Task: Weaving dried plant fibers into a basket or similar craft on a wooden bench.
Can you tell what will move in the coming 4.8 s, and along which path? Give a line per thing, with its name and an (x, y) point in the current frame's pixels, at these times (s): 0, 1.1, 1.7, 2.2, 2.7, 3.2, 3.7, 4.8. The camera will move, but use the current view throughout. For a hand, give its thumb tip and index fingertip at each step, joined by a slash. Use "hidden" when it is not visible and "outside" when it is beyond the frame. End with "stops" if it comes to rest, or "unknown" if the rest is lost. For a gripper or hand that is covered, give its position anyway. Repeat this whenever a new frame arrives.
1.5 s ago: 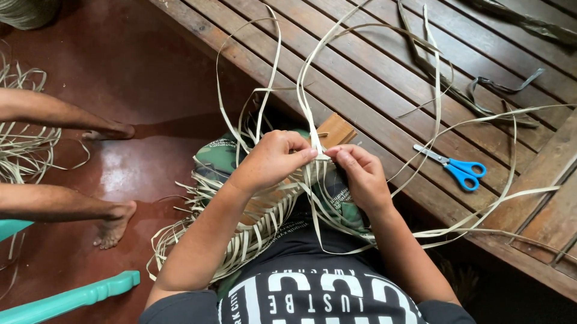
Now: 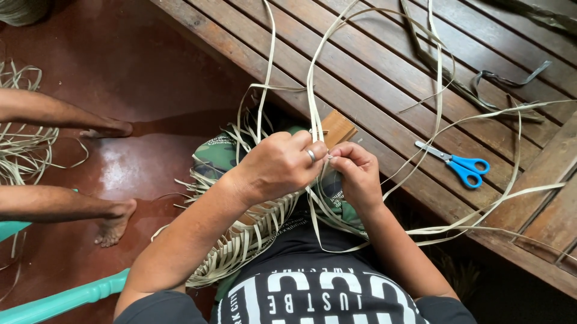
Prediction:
left hand: (317, 151)/(313, 162) (326, 159)/(310, 169) (324, 153)/(301, 164) (322, 156)/(302, 168) (327, 159)/(311, 172) (330, 162)/(313, 171) (312, 145)/(301, 160) (302, 156)/(295, 153)
right hand: (330, 160)/(330, 159) (325, 158)/(329, 160) (325, 149)/(322, 156) (326, 161)/(327, 155) (332, 165)/(327, 165) (408, 182)/(430, 179) (323, 158)/(319, 151) (321, 144)/(320, 147)

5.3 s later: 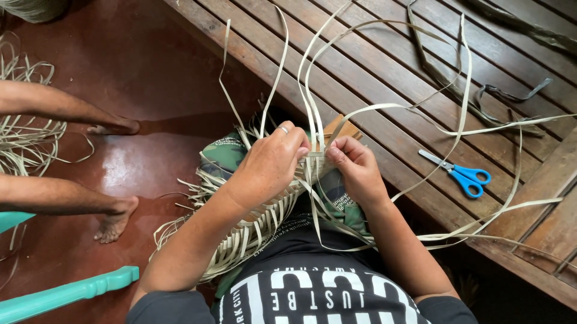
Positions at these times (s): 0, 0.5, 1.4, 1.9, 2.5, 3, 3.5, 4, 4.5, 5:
pale fiber weaving on a wooden slat: (268, 212) (266, 209) (257, 213) (257, 208) (259, 216) (247, 213) (237, 217) (243, 213) (245, 214) (273, 219)
left hand: (306, 147)/(302, 154) (310, 156)/(310, 164) (278, 164)/(289, 175) (242, 124)/(235, 133) (293, 169)/(292, 164) (216, 202)/(223, 184) (190, 220)/(194, 195) (177, 232)/(193, 196) (169, 171)/(168, 155) (315, 159)/(310, 162)
right hand: (329, 146)/(328, 150) (330, 149)/(328, 154) (331, 148)/(330, 152) (333, 149)/(331, 153) (333, 150)/(331, 153) (329, 148)/(328, 148) (329, 146)/(330, 146) (338, 145)/(338, 146) (343, 150)/(344, 152) (336, 149)/(334, 152)

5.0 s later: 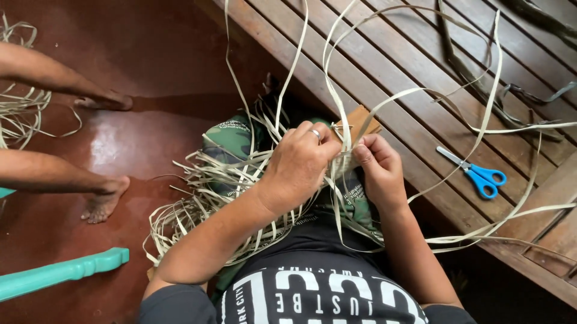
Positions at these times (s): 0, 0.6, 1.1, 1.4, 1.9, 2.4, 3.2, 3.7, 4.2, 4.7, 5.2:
pale fiber weaving on a wooden slat: (287, 212) (285, 206) (281, 206) (282, 205) (278, 209) (281, 207) (280, 209) (280, 208) (282, 204) (282, 196) (284, 197)
left hand: (336, 152)/(330, 155) (336, 161)/(329, 168) (336, 158)/(332, 165) (338, 156)/(335, 164) (338, 157)/(330, 165) (342, 151)/(333, 161) (343, 157)/(339, 161) (338, 151)/(336, 149) (343, 153)/(346, 149) (337, 146)/(338, 145) (349, 155)/(351, 151)
right hand: (355, 143)/(353, 146) (358, 147)/(355, 150) (358, 161)/(372, 163) (345, 169)/(344, 166) (353, 147)/(355, 143) (345, 179)/(351, 174) (340, 178)/(345, 168) (362, 162)/(368, 146) (346, 135)/(350, 134) (334, 119)/(343, 117) (354, 179)/(360, 169)

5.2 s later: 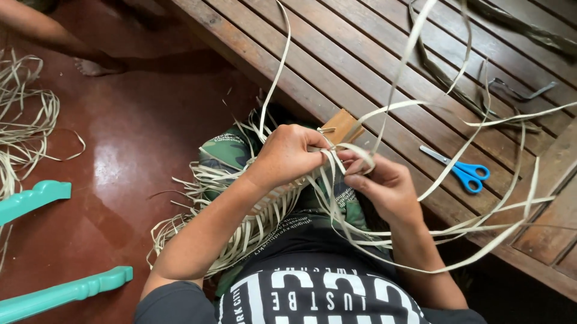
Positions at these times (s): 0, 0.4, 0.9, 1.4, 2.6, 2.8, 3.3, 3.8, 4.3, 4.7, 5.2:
pale fiber weaving on a wooden slat: (272, 202) (271, 207) (273, 210) (272, 208) (267, 198) (270, 199) (274, 212) (271, 214) (264, 217) (266, 221) (254, 208)
left hand: (331, 158)/(334, 154) (327, 157)/(331, 152) (328, 146)/(321, 152) (311, 140)/(311, 142) outside (299, 121)/(297, 115) (294, 152)/(290, 157) (314, 158)/(312, 152) (322, 160)/(316, 146) (325, 170)/(317, 153) (319, 160)/(318, 157)
right hand: (338, 180)/(343, 170) (365, 190)/(372, 181) (345, 149)/(361, 133) (377, 283)/(349, 264) (331, 187)/(329, 183) (350, 149)/(341, 141) (318, 149)/(320, 147) (323, 153)/(329, 149) (312, 144)/(319, 139) (313, 148)/(316, 143) (326, 133)/(333, 127)

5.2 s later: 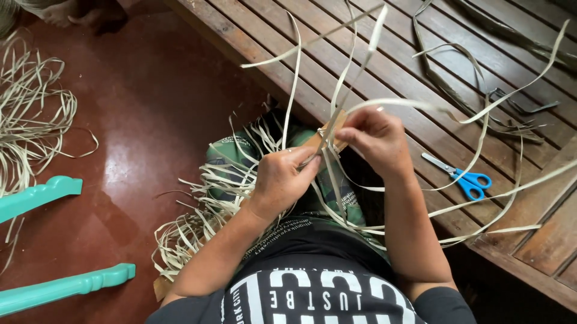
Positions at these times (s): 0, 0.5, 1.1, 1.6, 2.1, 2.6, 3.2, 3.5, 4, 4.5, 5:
pale fiber weaving on a wooden slat: (257, 202) (261, 200) (273, 199) (273, 200) (275, 196) (271, 202) (272, 201) (273, 200) (273, 201) (271, 202) (270, 188)
left hand: (322, 159)/(321, 156) (333, 158)/(328, 162) (339, 117)/(339, 116) (342, 138)/(338, 139) (350, 141)/(347, 140) (345, 147)/(335, 131) (335, 140)/(331, 143) (333, 145)/(331, 139) (337, 144)/(338, 142) (340, 145)/(337, 152) (297, 113)/(295, 119)
right hand: (329, 133)/(337, 128) (330, 133)/(335, 129) (323, 158)/(330, 157) (323, 153)/(330, 150) (330, 154)/(333, 154) (329, 155)/(332, 153) (330, 158)/(338, 151) (335, 154)/(338, 150) (339, 153)/(341, 153) stops

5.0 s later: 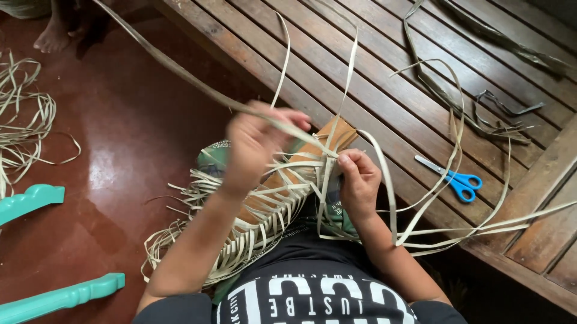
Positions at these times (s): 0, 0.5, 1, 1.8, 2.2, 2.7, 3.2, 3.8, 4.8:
pale fiber weaving on a wooden slat: (269, 198) (271, 215) (278, 213) (277, 212) (276, 216) (280, 219) (279, 220) (273, 220) (272, 195)
left hand: (298, 123)/(295, 129) (337, 168)/(322, 149) (338, 166)/(327, 164) (336, 158)/(322, 163) (341, 160)/(331, 164) (344, 161)/(335, 166) (332, 164)/(331, 163) (328, 166)/(327, 170) (321, 132)/(323, 128)
right hand: (341, 158)/(339, 163) (341, 158)/(341, 159) (346, 165)/(347, 160) (340, 224)/(333, 203) (337, 179)/(345, 171) (350, 175)/(345, 175) (346, 158)/(349, 154) (336, 164)/(342, 167) (356, 155)/(360, 139)

